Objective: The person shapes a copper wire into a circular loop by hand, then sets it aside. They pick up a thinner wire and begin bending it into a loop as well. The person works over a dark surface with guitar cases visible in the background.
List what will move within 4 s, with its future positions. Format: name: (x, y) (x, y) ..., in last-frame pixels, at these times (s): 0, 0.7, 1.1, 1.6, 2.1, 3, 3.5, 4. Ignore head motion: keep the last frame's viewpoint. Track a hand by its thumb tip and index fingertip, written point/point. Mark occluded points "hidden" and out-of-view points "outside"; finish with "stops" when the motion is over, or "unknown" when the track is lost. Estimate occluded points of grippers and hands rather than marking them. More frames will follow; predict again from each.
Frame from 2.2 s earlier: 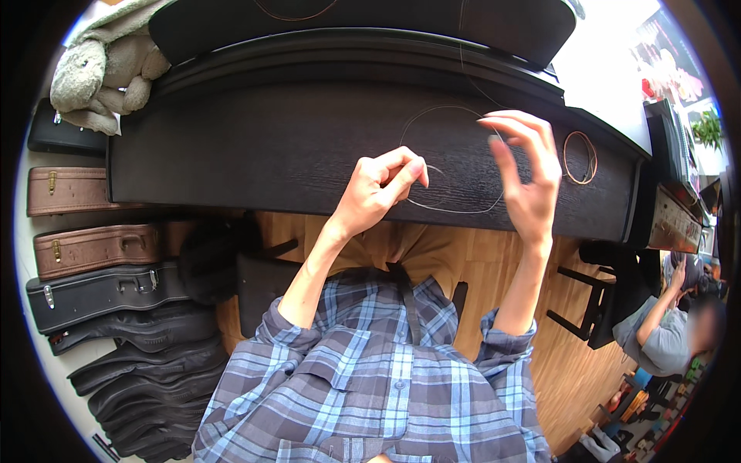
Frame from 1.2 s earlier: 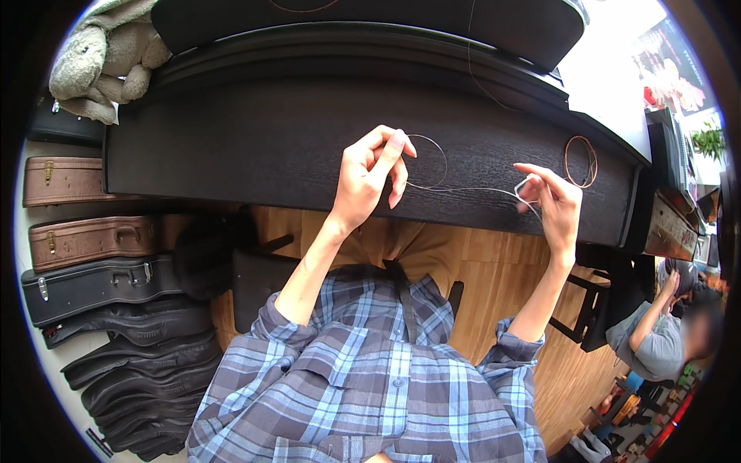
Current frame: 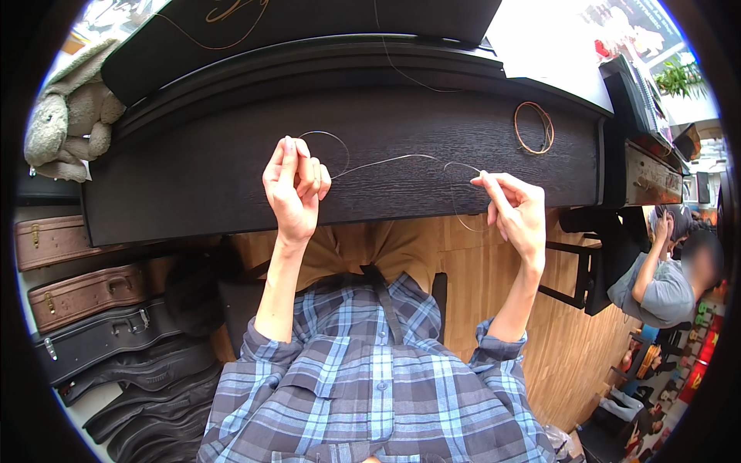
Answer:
thin silver wire: (399, 157) (398, 130) (387, 129) (365, 122) (366, 119) (378, 174) (386, 190) (382, 192)
left hand: (281, 143)/(307, 155) (288, 143)/(310, 158) (292, 144)/(315, 160) (299, 144)/(321, 161) (296, 148)/(318, 165) (297, 227)/(317, 217) (295, 268)/(313, 260) (264, 269)/(280, 261)
right hand: (486, 180)/(476, 176) (483, 160)/(482, 147) (439, 162)/(430, 153) (431, 150)/(434, 144) (435, 132)/(439, 141) (415, 145)/(418, 143) (430, 122)/(435, 130) (469, 117)/(471, 127)

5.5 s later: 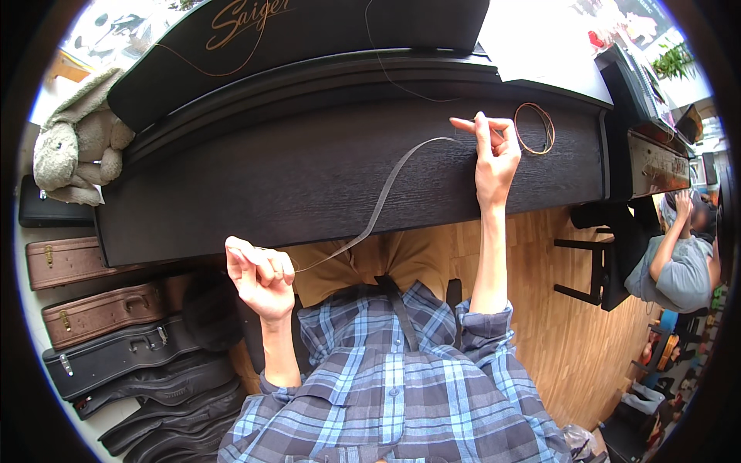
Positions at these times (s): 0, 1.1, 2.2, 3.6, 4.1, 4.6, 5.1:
thin silver wire: (380, 204) (360, 202) (390, 224) (418, 216) (396, 203) (409, 200) (390, 185)
left hand: (229, 252)/(250, 261) (195, 256)/(207, 263) (343, 159)/(354, 178) (383, 198)/(388, 202) (363, 188)/(371, 200) (348, 182)/(362, 197) (320, 169)/(340, 184)
right hand: (481, 117)/(481, 127) (504, 126)/(499, 138) (428, 174)/(440, 170) (387, 193)/(398, 190) (406, 196)/(407, 189) (420, 177)/(421, 176) (452, 147)/(453, 150)

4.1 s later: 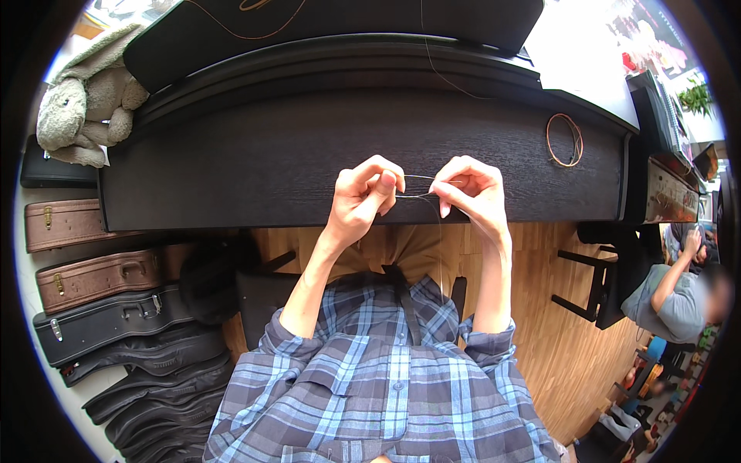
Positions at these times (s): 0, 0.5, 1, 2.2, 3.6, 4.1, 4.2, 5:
thin silver wire: (424, 194) (437, 193) (419, 175) (423, 179) (423, 167) (422, 162) (409, 156) (413, 167)
left hand: (392, 175)/(398, 187) (379, 166)/(390, 183) (350, 149)/(369, 168) (343, 145)/(363, 162) (374, 148)/(386, 168) (387, 153)/(397, 172) (389, 155)/(399, 172) (405, 167)/(399, 166)
right hand: (434, 188)/(436, 181) (451, 171)/(450, 170) (484, 146)/(484, 148) (619, 199)/(608, 197) (449, 177)/(455, 139) (423, 185)/(417, 171) (419, 185)/(414, 173) (438, 164)/(430, 149)

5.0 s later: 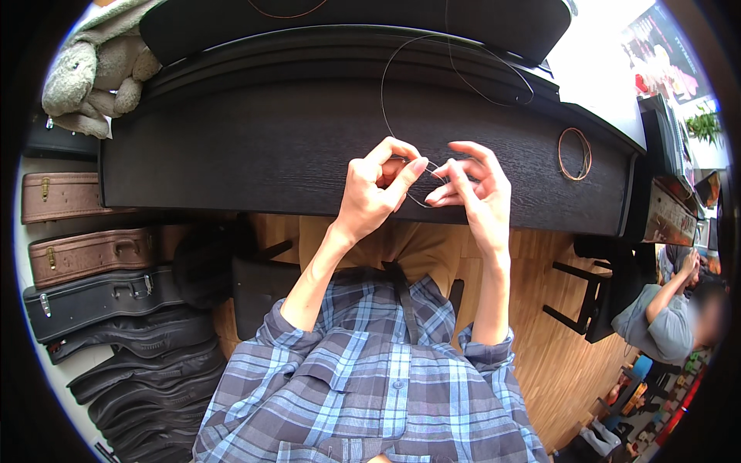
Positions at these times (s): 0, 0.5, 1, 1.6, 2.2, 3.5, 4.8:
thin silver wire: (428, 166) (407, 145) (433, 157) (442, 157) (427, 160) (425, 154) (401, 188)
left hand: (421, 165)/(414, 163) (427, 171)/(422, 166) (422, 161)/(417, 161) (401, 143)/(408, 154) (404, 146)/(408, 154) (416, 153)/(415, 163) (401, 150)/(401, 158)
right hand: (454, 165)/(447, 150) (439, 185)/(428, 179) (474, 168)/(468, 162) (537, 202)/(537, 196) (482, 218)/(472, 223) (390, 61)/(400, 68) (412, 122)/(422, 123)

